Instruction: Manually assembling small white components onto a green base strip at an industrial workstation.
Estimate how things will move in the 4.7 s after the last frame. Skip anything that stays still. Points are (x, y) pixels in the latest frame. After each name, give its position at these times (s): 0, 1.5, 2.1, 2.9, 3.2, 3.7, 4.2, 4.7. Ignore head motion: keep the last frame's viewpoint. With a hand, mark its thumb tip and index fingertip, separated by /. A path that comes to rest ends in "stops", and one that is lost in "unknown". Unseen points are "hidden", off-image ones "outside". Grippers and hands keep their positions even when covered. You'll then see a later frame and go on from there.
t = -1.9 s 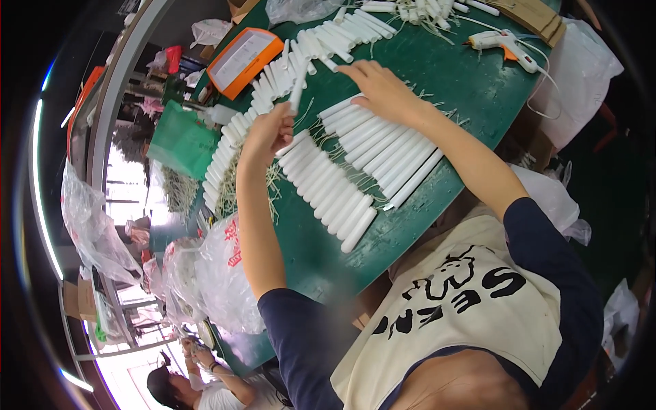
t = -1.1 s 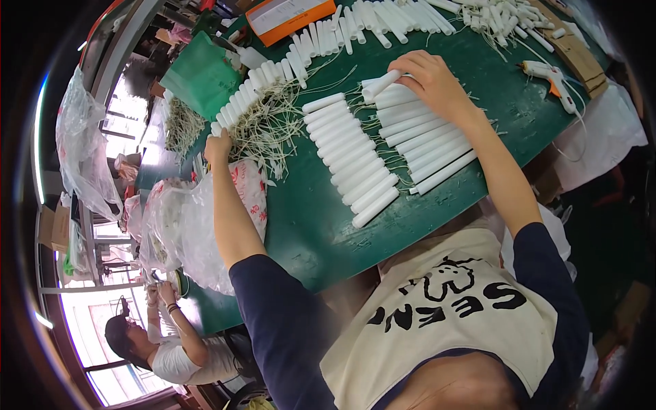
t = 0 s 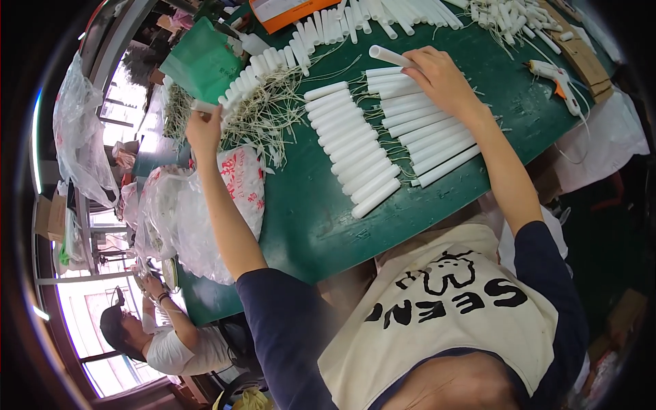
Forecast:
long white tube: (396, 58) (436, 34) (437, 39) (440, 40) (439, 40) (442, 35) (425, 53) (423, 60)
short white candle with wire: (203, 107) (314, 48) (317, 68) (325, 86) (325, 87) (331, 86) (339, 84) (339, 84)
left hand: (219, 106)/(211, 113) (323, 49)/(316, 42) (323, 69)/(315, 60) (321, 85)/(324, 81) (322, 86)/(326, 79) (358, 86)/(364, 80) (349, 44)/(347, 47) (351, 43)/(347, 47)
right hand: (407, 70)/(404, 57) (413, 63)/(435, 62) (412, 60)/(436, 63) (419, 51)/(433, 59) (418, 51)/(434, 61) (420, 42)/(433, 59) (426, 57)/(426, 55) (429, 66)/(429, 65)

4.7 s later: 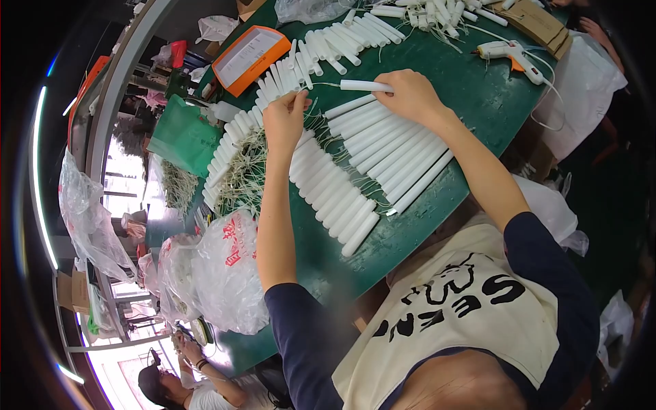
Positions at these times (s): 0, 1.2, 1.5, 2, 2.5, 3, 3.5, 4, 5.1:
long white tube: (373, 87) (355, 102) (352, 106) (352, 108) (336, 101) (339, 104) (335, 108) (334, 108) (329, 106)
left hand: (304, 92)/(303, 95) (321, 108)/(326, 99) (310, 114)/(318, 104) (314, 111)/(312, 109) (307, 116)/(304, 111) stops
right hand: (380, 91)/(381, 90) (365, 101)/(364, 91) (363, 108)/(360, 100) (366, 110)/(361, 99) (348, 102)/(342, 91) (349, 107)/(343, 94) (343, 106)/(340, 96) (347, 105)/(343, 96) (342, 107)/(339, 96)

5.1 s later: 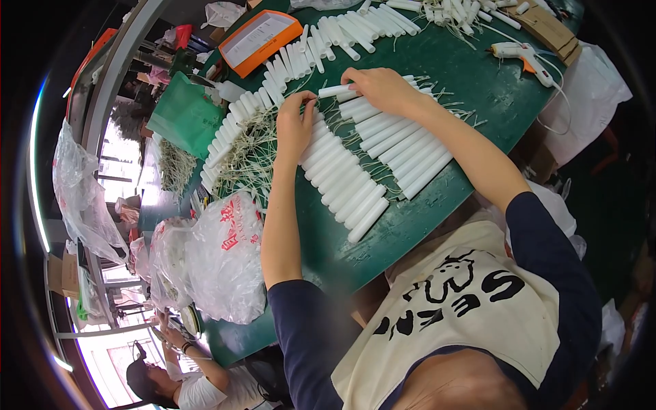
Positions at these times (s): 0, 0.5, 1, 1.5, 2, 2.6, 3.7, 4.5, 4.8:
long white tube: hidden hidden hidden hidden hidden hidden (339, 82) (350, 80) (355, 77)
short white candle with wire: hidden hidden hidden hidden hidden hidden hidden (223, 150) (188, 156)
left hand: (312, 101)/(310, 94) (316, 102)/(315, 98) (310, 99)/(312, 92) (322, 91)/(318, 79) (311, 105)/(310, 100) (314, 89)/(313, 87) (311, 94)/(303, 103) (229, 155)/(222, 144) (195, 153)/(190, 153)
right hand: (353, 93)/(352, 81) (353, 91)/(349, 81) (357, 87)/(351, 78) (357, 82)/(353, 75) (369, 83)/(355, 79) (374, 92)/(356, 85) (355, 79)/(349, 68) (358, 85)/(356, 73) (361, 83)/(359, 70)

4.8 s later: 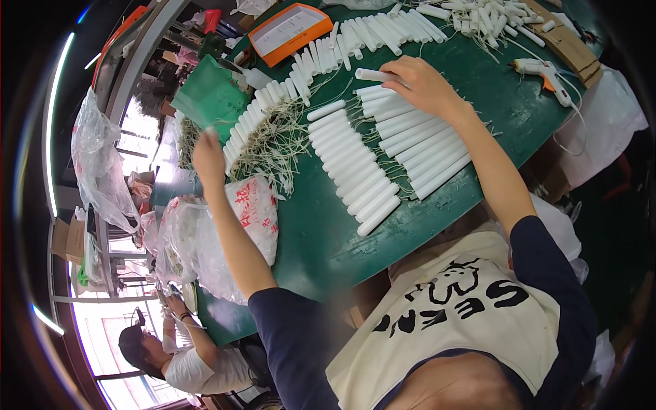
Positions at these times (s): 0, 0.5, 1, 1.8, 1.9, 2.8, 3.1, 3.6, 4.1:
long white tube: (380, 77) (390, 79) (399, 55) (405, 60) (407, 57) (411, 62) stops
short white candle with wire: (210, 136) (282, 102) (318, 89) (318, 109) (318, 109) hidden hidden hidden hidden
left hand: (217, 134)/(212, 134) (276, 97)/(285, 93) (325, 89)/(321, 80) (383, 80)/(384, 78) (375, 74)/(377, 72) (355, 66)/(357, 65) stops
right hand: (386, 84)/(385, 71) (367, 69)/(357, 85) (396, 70)/(404, 68) (401, 67)/(400, 61) (401, 62)/(405, 55) (404, 67)/(412, 61) (410, 70)/(418, 63) (406, 72)/(414, 64) (407, 68)/(420, 64)

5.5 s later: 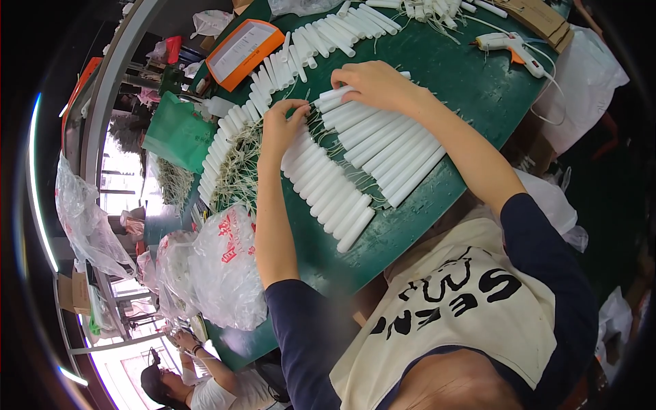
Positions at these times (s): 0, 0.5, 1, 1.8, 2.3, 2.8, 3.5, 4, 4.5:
long white tube: (343, 91) (338, 93) (335, 92) (336, 91) (334, 95) (330, 96) (327, 91) (324, 89) (328, 93)
left hand: (305, 108)/(305, 104) (304, 106)/(307, 100) (305, 107)/(307, 101) (305, 105)/(304, 100) (306, 106)/(305, 101) (306, 105)/(305, 98) (304, 106)/(302, 99) (302, 101)/(298, 84) (295, 102)/(295, 96)
right hand: (345, 94)/(341, 83) (343, 93)/(335, 83) (342, 91)/(339, 82) (343, 93)/(339, 82) (343, 94)/(339, 83) (343, 94)/(339, 87) (341, 90)/(334, 82) (350, 84)/(330, 83) (357, 88)/(339, 86)

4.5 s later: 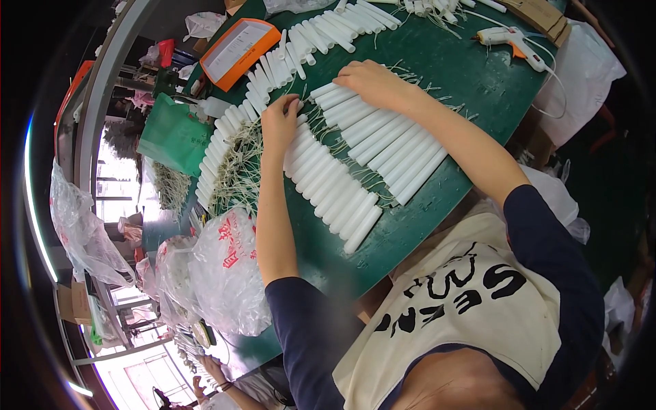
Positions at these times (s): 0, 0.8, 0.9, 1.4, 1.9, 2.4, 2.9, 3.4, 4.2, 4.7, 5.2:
long white tube: hidden (344, 46) (345, 49) (324, 57) (325, 81) (340, 82) (342, 76) (334, 86) (340, 84) (342, 83) (350, 59)
short white candle with wire: hidden hidden hidden hidden hidden hidden hidden (202, 178) (187, 182) (116, 202) (267, 92)
left hand: (295, 99)/(294, 93) (339, 56)/(339, 45) (345, 52)/(346, 44) (335, 56)/(327, 53) (302, 95)/(304, 89) (284, 118)/(286, 113) (210, 143)/(206, 142) (208, 170)/(206, 181) (196, 177)/(198, 188) (119, 185)/(120, 180) (271, 93)/(262, 82)
right hand: (358, 83)/(339, 81) (354, 90)/(346, 87) (356, 90)/(348, 88) (355, 80)/(348, 74) (345, 79)/(338, 68) (357, 83)/(357, 76) (358, 76)/(355, 68) (353, 86)/(351, 77) (358, 85)/(355, 75) (357, 86)/(354, 74) (341, 89)/(336, 71)

